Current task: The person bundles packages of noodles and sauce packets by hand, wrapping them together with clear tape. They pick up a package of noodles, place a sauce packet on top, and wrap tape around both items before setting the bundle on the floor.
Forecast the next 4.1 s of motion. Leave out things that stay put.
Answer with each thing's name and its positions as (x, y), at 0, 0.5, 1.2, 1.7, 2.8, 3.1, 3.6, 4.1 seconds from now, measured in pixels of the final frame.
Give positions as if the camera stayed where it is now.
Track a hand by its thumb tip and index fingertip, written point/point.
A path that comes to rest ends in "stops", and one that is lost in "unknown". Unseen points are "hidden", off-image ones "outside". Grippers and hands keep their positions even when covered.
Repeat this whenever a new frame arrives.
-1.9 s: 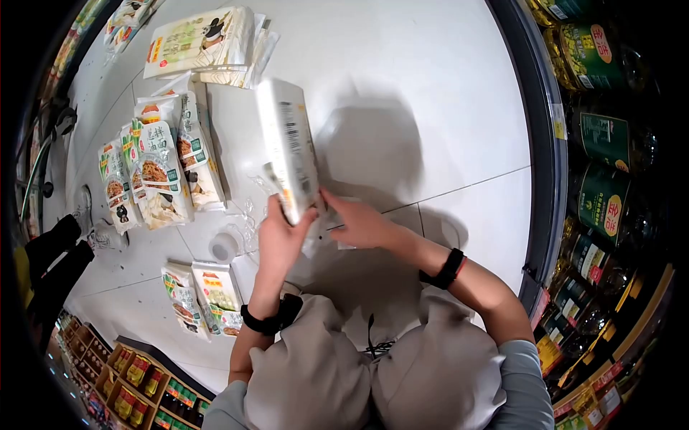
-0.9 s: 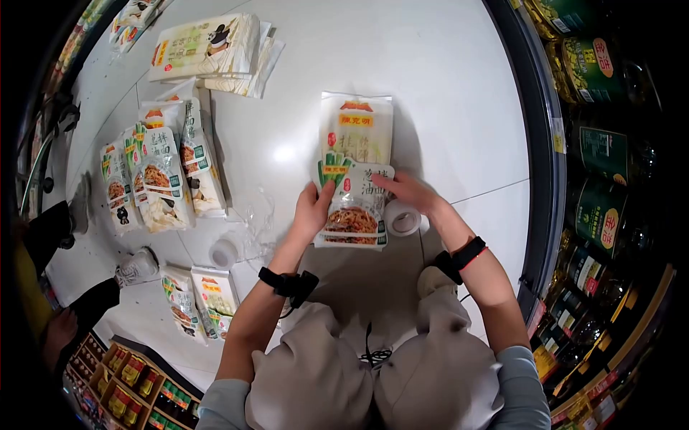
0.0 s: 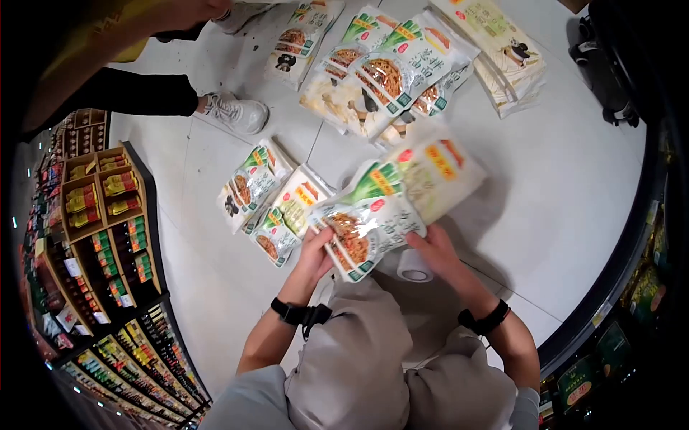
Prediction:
noodle package bundled with sauce packets: (396, 202) (289, 222) (286, 204) stops
roll of clear tape: (415, 266) (490, 265) hidden hidden outside (478, 19) (493, 21) (493, 16)
left hand: (329, 227)/(340, 210) (247, 251)/(261, 245) (235, 235)/(220, 235) (440, 76)/(434, 31) outside (490, 30)/(464, 10) (507, 28)/(480, 12) (500, 22)/(480, 7)
right hand: (407, 233)/(405, 217) (483, 238)/(484, 231) (468, 320)/(468, 316) (498, 412)/(492, 418) outside unknown

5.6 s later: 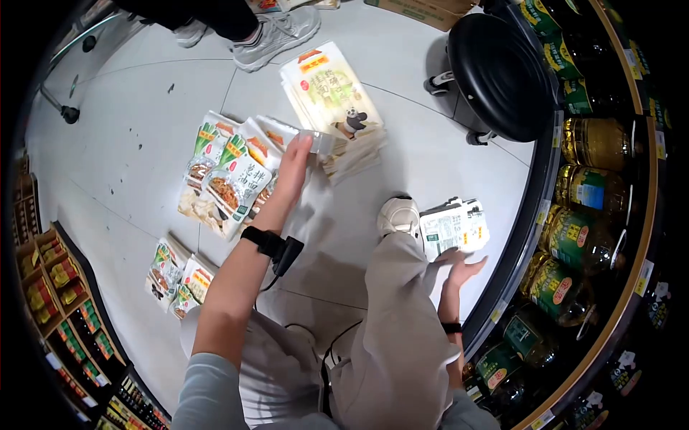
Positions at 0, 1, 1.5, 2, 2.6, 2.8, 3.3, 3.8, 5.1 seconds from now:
roll of clear tape: (319, 143) (326, 228) (330, 249) (327, 249) (322, 246) (322, 243) (329, 247) stops
panda noodle package: (331, 95) (341, 171) (345, 205) stops
stack of sauce packets: (454, 229) (447, 234) (447, 234) (447, 234) (447, 234) (449, 236) (443, 270) stops
white sauce packet with printed back: hidden hidden hidden hidden hidden hidden hidden (449, 233) (453, 206)
left hand: (307, 136)/(311, 131) (331, 224)/(321, 221) (334, 243)/(330, 231) (332, 243)/(330, 228) (326, 241)/(314, 219) (324, 238)/(310, 219) (331, 247)/(322, 226) stops
right hand: (463, 250)/(485, 252) (334, 227)/(359, 212) (366, 284)/(377, 274) outside (461, 260)/(482, 256) (461, 233)/(473, 234) (400, 250)/(428, 235) (455, 235)/(457, 233) (425, 260)/(424, 239)

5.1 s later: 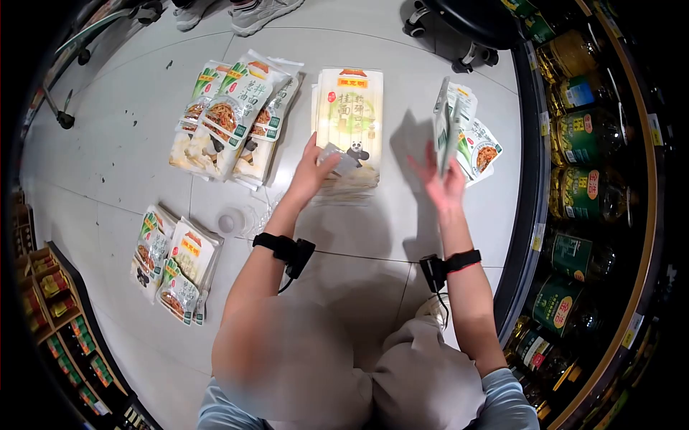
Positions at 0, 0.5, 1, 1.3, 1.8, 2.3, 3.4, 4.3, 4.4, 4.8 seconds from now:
roll of clear tape: (337, 161) (338, 225) (327, 265) (327, 258) (319, 238) (348, 268) (325, 266) (318, 208) (314, 213) (319, 227)
panda noodle package: (351, 125) (371, 160) (381, 189) (381, 189) (381, 189) (381, 189) (378, 190) (354, 150) stops
green and white sauce packet: (442, 127) (387, 205) (415, 223) (374, 234) (359, 224) (368, 223) (357, 248) (362, 210) (361, 211) (360, 217)
green and white sauce packet: (448, 124) (353, 199) (406, 223) (390, 226) (404, 206) (408, 197) (372, 216) (357, 167) (357, 170) (358, 177)
left hand: (338, 154)/(332, 139) (350, 228)/(344, 196) (333, 276)/(343, 245) (331, 271)/(345, 239) (327, 246)/(330, 224) (351, 278)/(361, 253) (328, 277)/(334, 247) (315, 197)/(319, 170) (312, 202)/(316, 174) (316, 217)/(320, 187)
right hand: (449, 154)/(441, 136) (397, 214)/(394, 200) (431, 224)/(427, 221) (413, 221)/(396, 220) (426, 203)/(439, 203) (386, 222)/(390, 224) (379, 225)/(381, 217) (371, 168)/(378, 159) (371, 169)/(385, 155) (375, 180)/(392, 157)

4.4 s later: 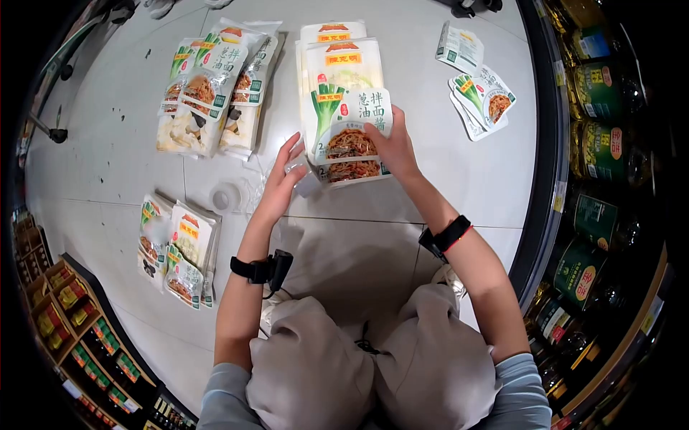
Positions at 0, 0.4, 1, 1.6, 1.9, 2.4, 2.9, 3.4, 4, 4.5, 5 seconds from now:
roll of clear tape: (305, 177) (312, 193) (315, 193) (326, 192) (331, 192) (333, 194) (323, 212) (379, 235) (398, 190) (399, 204) (434, 182)
left hand: (300, 165)/(304, 135) (307, 182)/(310, 148) (318, 199)/(314, 145) (326, 202)/(330, 143) (333, 200)/(334, 145) (333, 202)/(330, 147) (313, 208)/(329, 172) (329, 224)/(331, 200) (328, 155)/(308, 132) (374, 200)/(371, 212) (260, 159)/(254, 176)
right hand: (367, 123)/(383, 106) (373, 134)/(390, 107) (390, 142)/(398, 135) (390, 135)/(391, 137) (390, 136)/(390, 135) (359, 171)/(352, 141) (343, 235)/(343, 198) (379, 245)/(374, 216) (403, 183)/(395, 139) (397, 208)/(394, 166) (457, 182)/(430, 187)

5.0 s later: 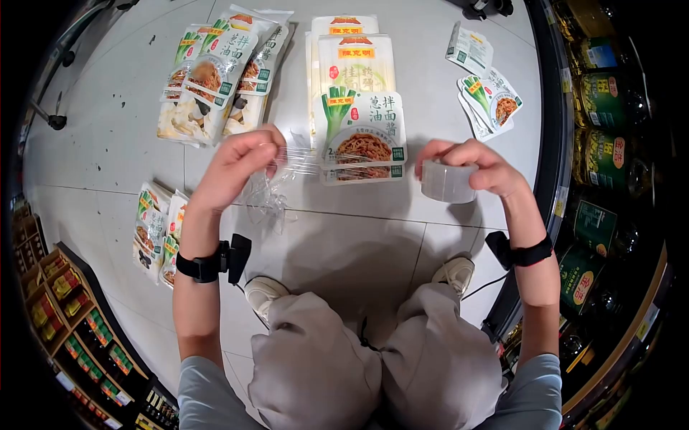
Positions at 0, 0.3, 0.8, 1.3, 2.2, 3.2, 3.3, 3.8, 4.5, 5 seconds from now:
roll of clear tape: (449, 181) (461, 146) (415, 141) (402, 154) (351, 201) (380, 154) (379, 151) (393, 174) (413, 208) (402, 237)
panda noodle package: (360, 101) (360, 101) (360, 101) (356, 109) (342, 113) (417, 118) (415, 115) (429, 83) (400, 125) (388, 157)
green and white sauce packet: (364, 173) (364, 173) (364, 173) (343, 180) (305, 173) (385, 124) (385, 122) hidden hidden hidden
green and white sauce packet: (363, 128) (363, 128) (363, 128) (351, 136) (308, 155) (379, 110) (378, 108) (384, 81) hidden hidden
left hand: (271, 148)/(263, 165) (236, 137)/(226, 157) (279, 139)/(279, 143) (309, 146)/(308, 139) (339, 166)/(354, 162) (366, 160)/(369, 157) (361, 163)/(359, 158) (395, 107)/(405, 98) (349, 159)/(349, 164) (334, 194)/(334, 178)
right hand: (473, 182)/(444, 185) (461, 143)/(444, 148) (399, 130)/(396, 122) (389, 149)/(376, 144) (338, 182)/(343, 179) (388, 145)/(381, 132) (385, 141)/(379, 130) (385, 119)/(378, 109) (406, 191)/(397, 189) (388, 218)/(387, 213)

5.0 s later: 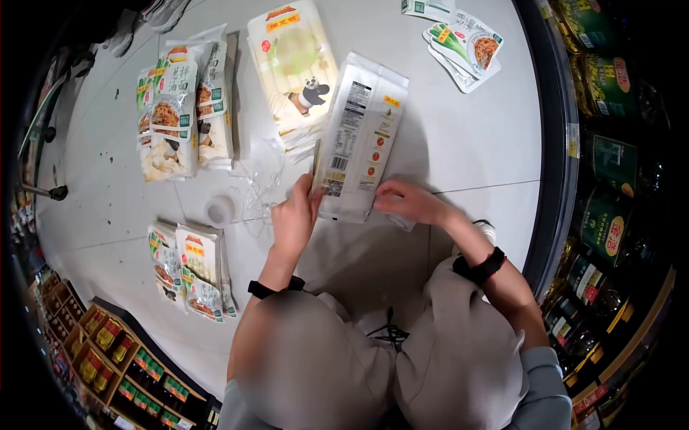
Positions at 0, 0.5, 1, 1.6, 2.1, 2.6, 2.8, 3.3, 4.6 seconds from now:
roll of clear tape: (401, 218) (395, 208) (419, 213) (371, 216) (377, 219) (372, 218) (373, 216) (355, 209) (351, 189)
panda noodle package: (361, 138) (366, 139) (366, 147) (345, 150) (351, 155) (349, 157) (351, 152) (350, 151) (362, 141)
green and white sauce packet: hidden hidden hidden (335, 234) (349, 240) (342, 241) (346, 234) (328, 229) (322, 210)
green and white sauce packet: hidden hidden hidden (348, 189) (356, 197) (349, 196) (351, 190) (339, 184) (337, 170)
left hand: (316, 191)/(310, 176) (320, 177)/(319, 172) (317, 177)/(326, 169) (346, 198)/(355, 209) (328, 197)/(322, 193) (329, 206)/(320, 191) (342, 226)/(327, 201) (327, 224)/(326, 224) (315, 181)/(298, 155)
right hand: (378, 203)/(380, 196) (374, 197)/(372, 183) (412, 223)/(405, 213) (342, 209)/(364, 152) (349, 214)/(376, 154) (342, 210)/(374, 155) (343, 208)/(374, 153) (324, 196)/(380, 156) (324, 171)/(383, 153)

